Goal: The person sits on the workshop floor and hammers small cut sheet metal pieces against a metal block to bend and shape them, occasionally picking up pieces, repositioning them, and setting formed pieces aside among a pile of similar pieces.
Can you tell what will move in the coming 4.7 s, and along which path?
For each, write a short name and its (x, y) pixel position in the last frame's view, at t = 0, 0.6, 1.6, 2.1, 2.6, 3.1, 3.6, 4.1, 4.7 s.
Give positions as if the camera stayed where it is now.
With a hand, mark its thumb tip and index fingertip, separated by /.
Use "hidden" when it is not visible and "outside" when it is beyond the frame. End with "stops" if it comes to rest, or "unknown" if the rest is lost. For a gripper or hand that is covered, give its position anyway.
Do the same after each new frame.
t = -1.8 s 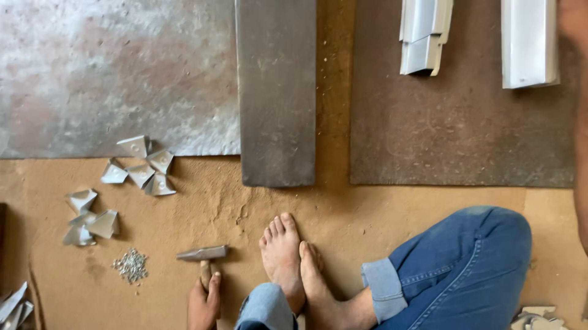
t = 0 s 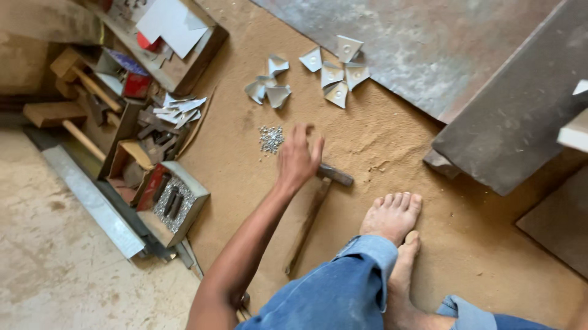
wooden-handled metal hammer: (316, 204) (316, 204) (316, 204) (316, 204) (316, 204) (316, 204) (316, 204) (316, 204) (374, 96)
long folded sheet metal channel: hidden hidden hidden (448, 193) (448, 193) outside outside outside outside
small folded metal corner piece: hidden (268, 83) (270, 103) (442, 187) (441, 207) (422, 163) (438, 97) (448, 94) (445, 76)
left hand: (360, 169)/(354, 152) (423, 219)/(423, 196) (425, 220)/(426, 193) (437, 214)/(437, 179) (426, 218)/(446, 196) (425, 181)/(438, 147) (430, 114)/(453, 80) (360, 172)/(345, 151) (382, 103)/(376, 84)

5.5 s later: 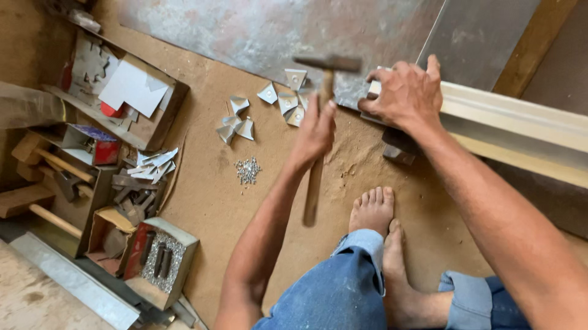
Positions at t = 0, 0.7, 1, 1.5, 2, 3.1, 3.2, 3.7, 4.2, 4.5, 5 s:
wooden-handled metal hammer: (322, 110) (338, 107) (336, 106) (321, 120) (317, 202) (317, 202) (317, 202) (301, 211) (388, 191) (387, 204) (382, 184)
long folded sheet metal channel: (501, 125) (504, 126) (501, 125) (503, 126) (452, 95) (516, 115) (508, 119) (473, 121) (464, 120) (457, 121) (465, 104)
left hand: (331, 107)/(330, 110) (342, 118)/(333, 88) (339, 118)/(330, 86) (330, 111)/(333, 94) (296, 187)/(294, 182) (431, 167)/(429, 161) (439, 163)/(434, 155) (306, 222)/(295, 221) (374, 205)/(358, 192) (377, 207)/(359, 193) (374, 213)/(367, 198)
right hand: (359, 107)/(373, 81) (362, 106)/(382, 87) (363, 106)/(377, 86) (362, 111)/(377, 84) (381, 125)/(384, 102) (457, 156)/(496, 130) (450, 169)/(489, 141) (410, 166)/(448, 143) (409, 167)/(439, 140) (405, 164)/(435, 138) (413, 165)/(434, 130)

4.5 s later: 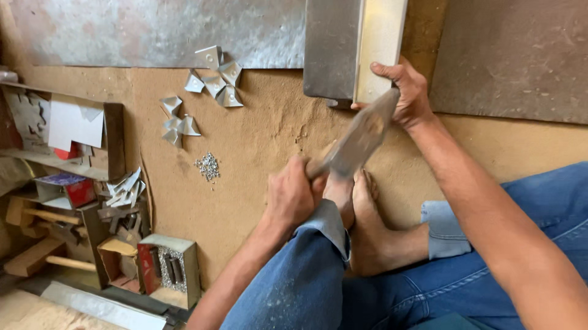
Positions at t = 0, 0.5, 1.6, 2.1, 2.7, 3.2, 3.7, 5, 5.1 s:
wooden-handled metal hammer: (333, 158) (316, 141) (264, 165) (264, 165) (264, 165) (264, 165) (264, 165) (264, 165) (275, 166)
long folded sheet metal channel: (381, 41) (383, 18) hidden (365, 16) (364, 26) (364, 26) (372, 11) (337, 23) (336, 23)
left hand: (326, 163)/(307, 154) (320, 171)/(310, 158) (239, 181)/(237, 181) (221, 188)/(220, 188) (223, 183)/(222, 183) (334, 85)/(325, 82) (360, 79)/(330, 47) (309, 142)/(285, 131) (296, 173)/(279, 169)

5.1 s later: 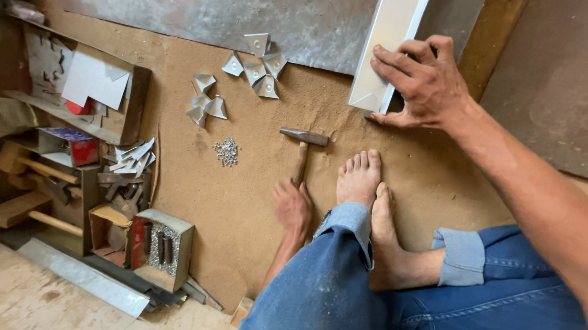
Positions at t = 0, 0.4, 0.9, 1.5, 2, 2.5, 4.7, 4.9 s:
wooden-handled metal hammer: (300, 168) (328, 158) (335, 134) (342, 131) (250, 167) (246, 210) (291, 176) (291, 176)
long folded sheet metal channel: (390, 41) (388, 43) (391, 35) (388, 38) (381, 49) (379, 55) (513, 19) (513, 19)
small folded metal corner piece: (266, 88) (266, 88) (266, 88) (266, 88) (266, 88) (266, 88) (313, 127) (359, 143)
left hand: (310, 177)/(293, 170) (326, 172)/(313, 164) (327, 158)/(310, 156) (337, 150)/(329, 147) (316, 159)/(310, 153) (310, 158)/(302, 157) (301, 125)/(308, 122) (349, 137)/(361, 130)

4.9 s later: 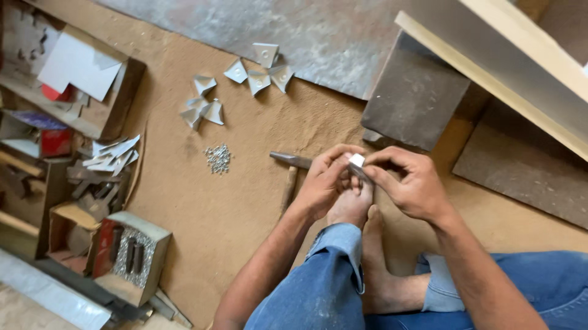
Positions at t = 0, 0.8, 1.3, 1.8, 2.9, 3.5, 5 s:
wooden-handled metal hammer: (289, 187) (289, 187) (289, 187) (289, 187) (286, 103) (293, 182) (293, 182)
long folded sheet metal channel: (510, 73) (510, 73) (477, 104) (473, 102) (477, 95) (499, 47) (486, 97)
small folded metal corner piece: (357, 165) (373, 163) (325, 94) (347, 85) (350, 65) (358, 80) hidden
left hand: (345, 157)/(357, 152) (374, 184)/(373, 152) (334, 113)/(328, 80) (347, 100)/(350, 68) (307, 106)/(303, 96) (255, 162)/(242, 156) (399, 143)/(394, 124)
right hand: (380, 165)/(378, 156) (386, 156)/(381, 145) (369, 110)/(389, 69) (363, 112)/(374, 65) (334, 89)/(348, 54) (356, 113)/(350, 81) (429, 157)/(468, 128)

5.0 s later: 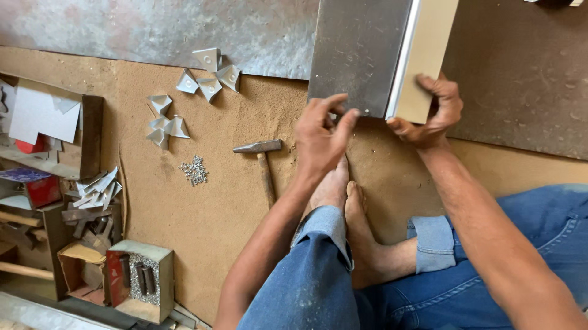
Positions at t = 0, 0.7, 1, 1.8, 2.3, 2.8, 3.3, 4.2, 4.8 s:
wooden-handled metal hammer: (266, 175) (260, 187) (315, 165) (330, 159) (319, 146) (291, 179) (264, 169) stops
long folded sheet metal channel: (425, 48) (388, 59) (384, 61) (388, 27) (384, 49) (383, 44) (360, 44) (364, 39) (322, 48)
left hand: (355, 115)/(346, 97) (266, 205)/(264, 212) (305, 184)/(290, 174) (310, 184)/(304, 175) (321, 156)/(309, 147) (294, 198)/(287, 199) (283, 158)/(285, 155) (360, 99)/(334, 68) (313, 110)/(311, 92)
right hand: (389, 122)/(422, 83) (347, 124)/(376, 89) (347, 117)/(375, 87) (349, 113)/(364, 71) (356, 115)/(367, 66) (356, 114)/(346, 83) (355, 112)/(372, 62) (411, 16)/outside (342, 9)/(347, 25)

